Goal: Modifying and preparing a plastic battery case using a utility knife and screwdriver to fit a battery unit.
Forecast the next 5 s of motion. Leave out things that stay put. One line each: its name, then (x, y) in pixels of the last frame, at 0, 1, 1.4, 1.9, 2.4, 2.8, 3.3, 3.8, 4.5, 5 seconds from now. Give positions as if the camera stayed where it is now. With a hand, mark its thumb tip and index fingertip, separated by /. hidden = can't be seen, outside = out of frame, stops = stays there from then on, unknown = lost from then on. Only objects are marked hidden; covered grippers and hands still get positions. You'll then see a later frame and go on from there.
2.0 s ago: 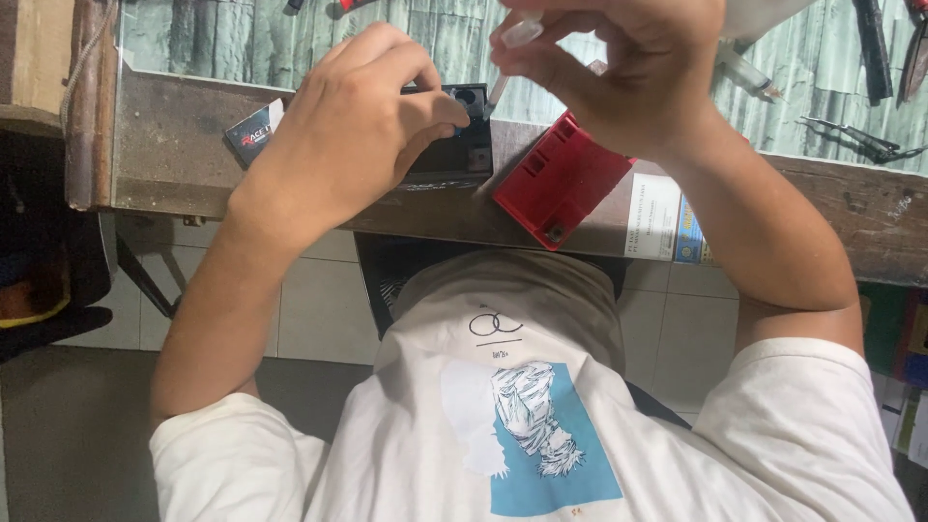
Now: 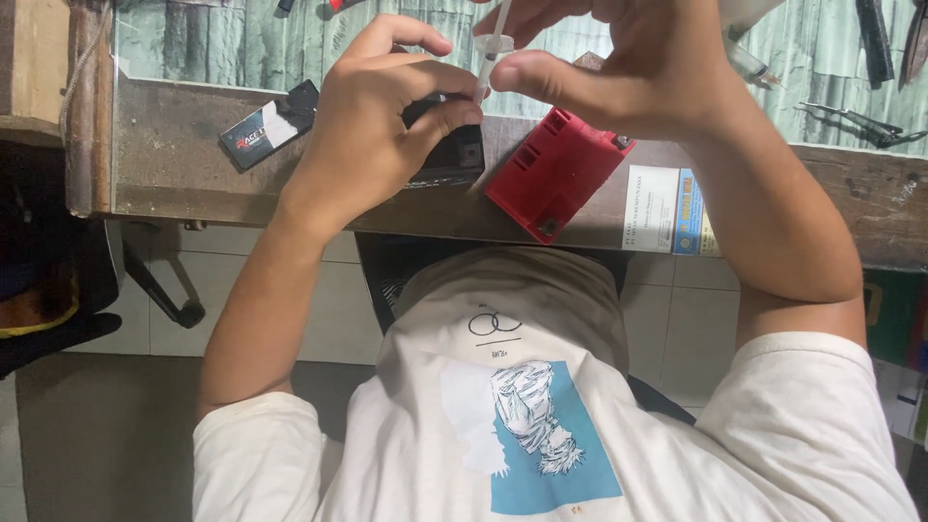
thin clear syringe: hidden (491, 49) (489, 53) (482, 66) (620, 20) outside (637, 18) (636, 18) (650, 14) (632, 19)
small blue cap: hidden hidden hidden hidden (354, 48) (359, 48) (419, 79) (475, 114) (465, 119) (465, 119)
left hand: (475, 105)/(474, 98) (405, 59)/(459, 16) (400, 59)/(459, 14) (375, 48)/(444, 14) (277, 91)/(277, 64) (366, 62)/(365, 32) (424, 79)/(419, 62) (459, 109)/(476, 106) (472, 163)/(470, 98) (292, 139)/(269, 74)

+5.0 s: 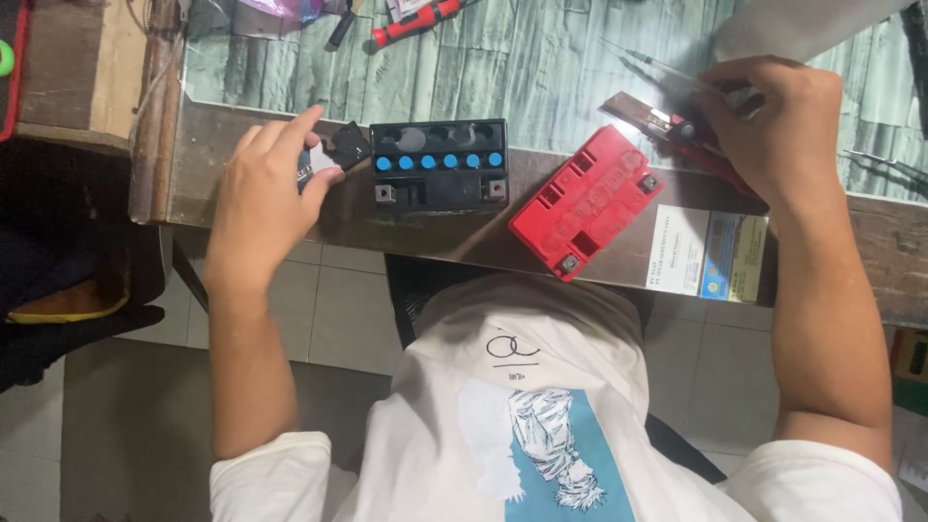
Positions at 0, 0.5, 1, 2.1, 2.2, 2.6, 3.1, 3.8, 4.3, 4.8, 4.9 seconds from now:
thin clear syringe: (667, 70) (664, 77) (656, 78) (684, 93) stops
black battery cover strip with torn label: (328, 157) (304, 120) (453, 148) (325, 139) stops
left hand: (333, 170)/(318, 112) (293, 102)/(293, 88) (473, 158)/(454, 132) (293, 112)/(282, 90) (311, 114)/(304, 91) (299, 66)/(302, 50) outside outside/(221, 7) unknown
right hand: (701, 94)/(707, 84) (688, 103)/(700, 90) (687, 104)/(698, 92) (917, 95)/outside outside outside (904, 78)/(898, 68) outside outside unknown

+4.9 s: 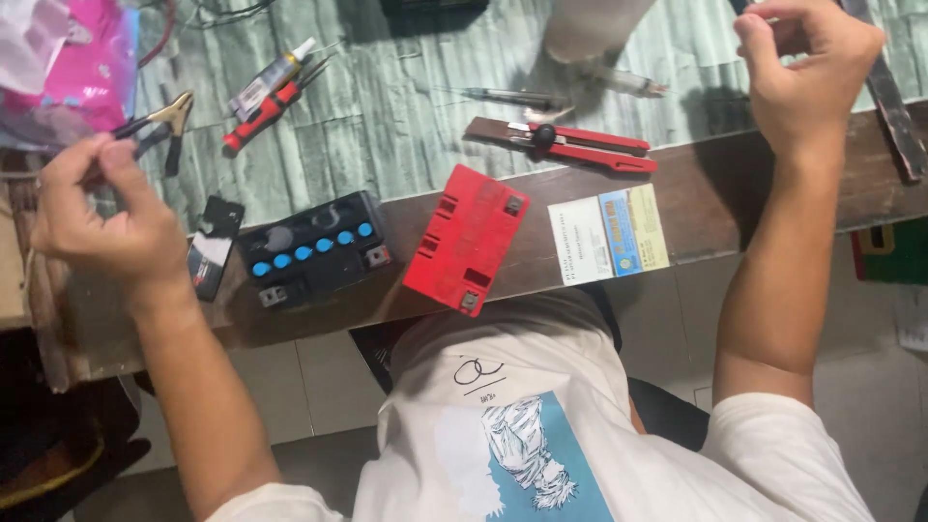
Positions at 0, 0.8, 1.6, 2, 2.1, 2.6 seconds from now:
small blue cap: (365, 229) (357, 179) (412, 61) (439, 5) stops
black battery with blue caps: (316, 254) (317, 216) (398, 50) stops
left hand: (101, 142)/(111, 140) (359, 258)/(265, 200) (412, 92)/(340, 4) (362, 73)/outside unknown
right hand: (748, 13)/(749, 22) (739, 18)/(742, 21) (713, 27)/(714, 35) (714, 25)/(716, 33) (714, 27)/(714, 34) (748, 59)/(714, 67)

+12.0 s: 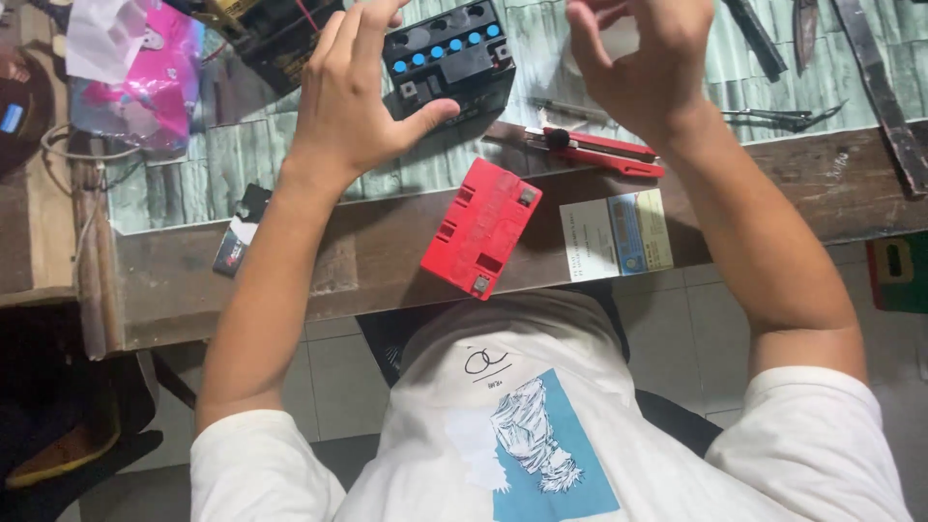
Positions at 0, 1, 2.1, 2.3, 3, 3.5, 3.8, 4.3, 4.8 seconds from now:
small blue cap: (493, 30) (460, 78) (455, 92) (455, 92) (455, 92) hidden hidden hidden hidden
black battery with blue caps: (450, 65) (421, 110) (423, 133) stops
red utility knife: (580, 148) (579, 134) (623, 114) (583, 184) (580, 187) (579, 184) (580, 186) (607, 218) (589, 206)
left hand: (454, 99)/(403, 7) (405, 165)/(414, 56) (494, 276)/(432, 206) (483, 292)/(427, 184) (475, 297)/(440, 212) stops

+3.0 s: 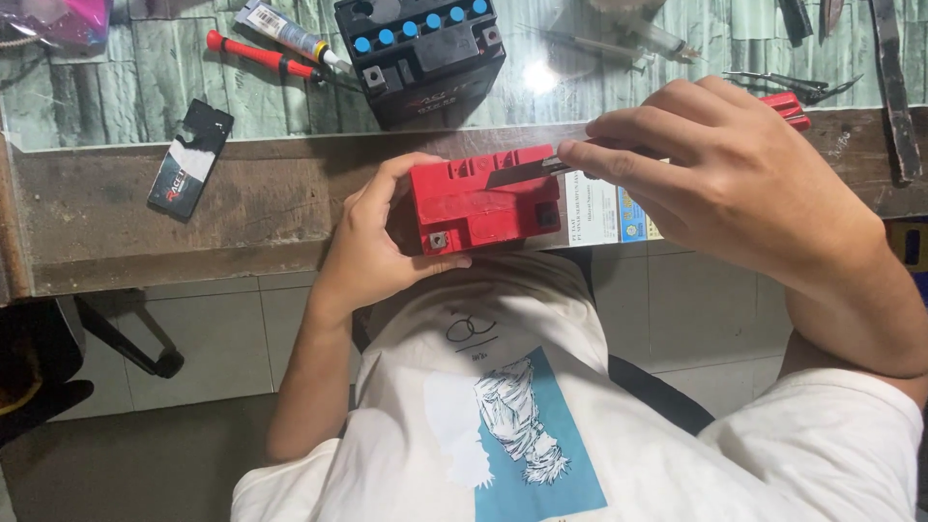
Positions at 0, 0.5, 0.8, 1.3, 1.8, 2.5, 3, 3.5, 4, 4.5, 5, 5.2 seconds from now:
red battery: (486, 200) (486, 200) (487, 201) (484, 200) (482, 199) (492, 169) (520, 202) stops
red utility knife: (624, 148) (623, 144) (624, 147) (653, 188) (632, 171) (660, 186) (600, 213) (655, 197) (701, 241) (704, 237) (699, 228) (699, 228)
left hand: (473, 264)/(439, 163) (475, 265)/(439, 164) (474, 265)/(438, 164) (476, 265)/(438, 167) (476, 266)/(435, 166) (515, 240)/(426, 182) (527, 284)/(461, 213) (530, 255)/(460, 134) (524, 252)/(466, 128) (527, 255)/(467, 138) stops
right hand: (627, 153)/(572, 152) (625, 146)/(572, 149) (632, 145)/(574, 149) (621, 198)/(552, 180) (602, 169)/(538, 156) (649, 203)/(600, 135) (587, 212)/(574, 162) (645, 210)/(622, 149) (685, 260)/(682, 206) (693, 255)/(687, 207) (695, 233)/(675, 201) (702, 227)/(674, 199)

